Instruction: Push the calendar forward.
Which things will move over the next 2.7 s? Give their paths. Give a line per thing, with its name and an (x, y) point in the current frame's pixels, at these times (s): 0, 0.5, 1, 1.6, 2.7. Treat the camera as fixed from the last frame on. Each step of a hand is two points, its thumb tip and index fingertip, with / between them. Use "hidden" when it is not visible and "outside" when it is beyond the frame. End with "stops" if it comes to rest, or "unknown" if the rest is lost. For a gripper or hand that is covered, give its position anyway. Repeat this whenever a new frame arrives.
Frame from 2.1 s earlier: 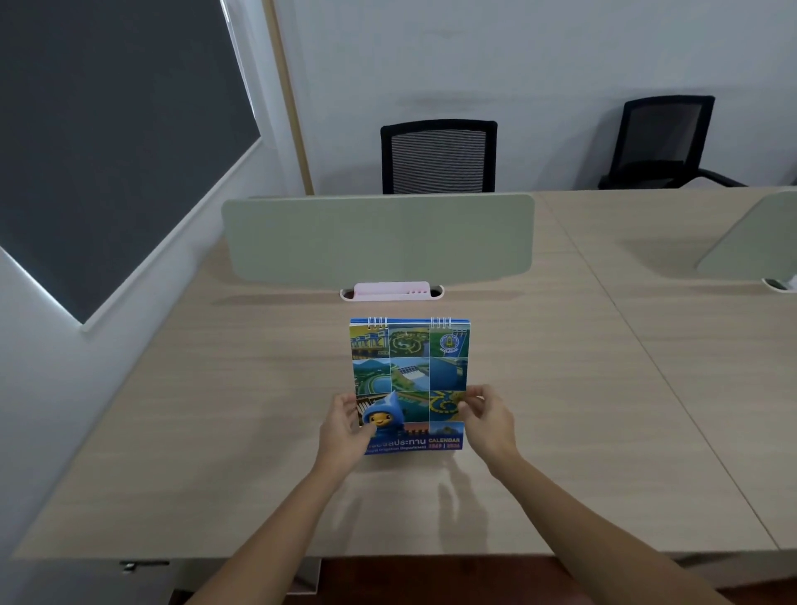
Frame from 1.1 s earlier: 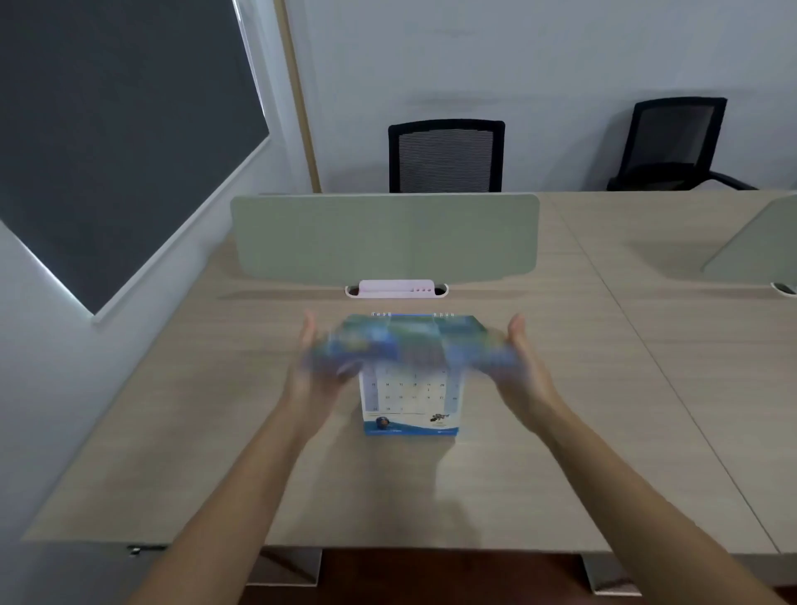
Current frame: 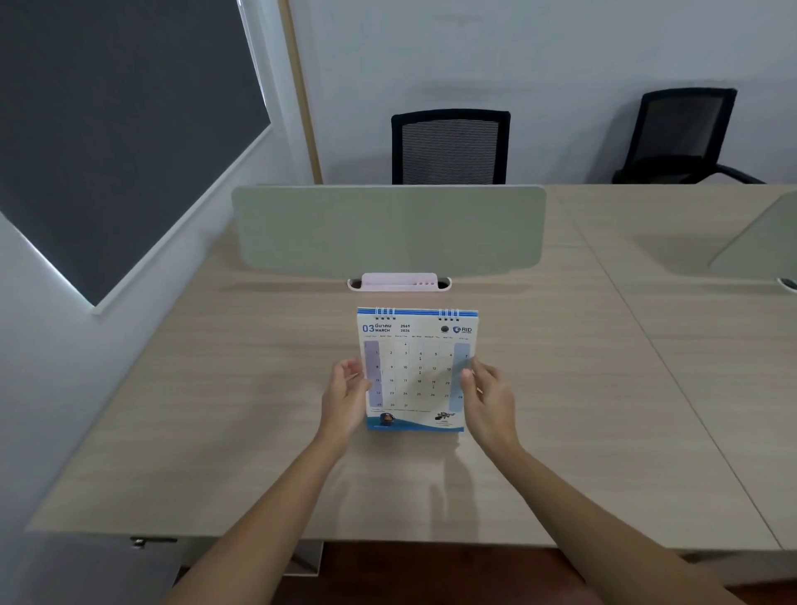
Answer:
blue spiral-bound desk calendar: (416, 371) (414, 369) (420, 375) (444, 359) (508, 255)
left hand: (368, 380)/(363, 365) (316, 300)/(352, 311) (373, 356)/(381, 343) (399, 348)/(411, 334) (473, 251)/(472, 249)
right hand: (468, 370)/(462, 359) (501, 293)/(466, 308) (474, 348)/(477, 333) (497, 366)/(490, 360) (545, 254)/(541, 256)

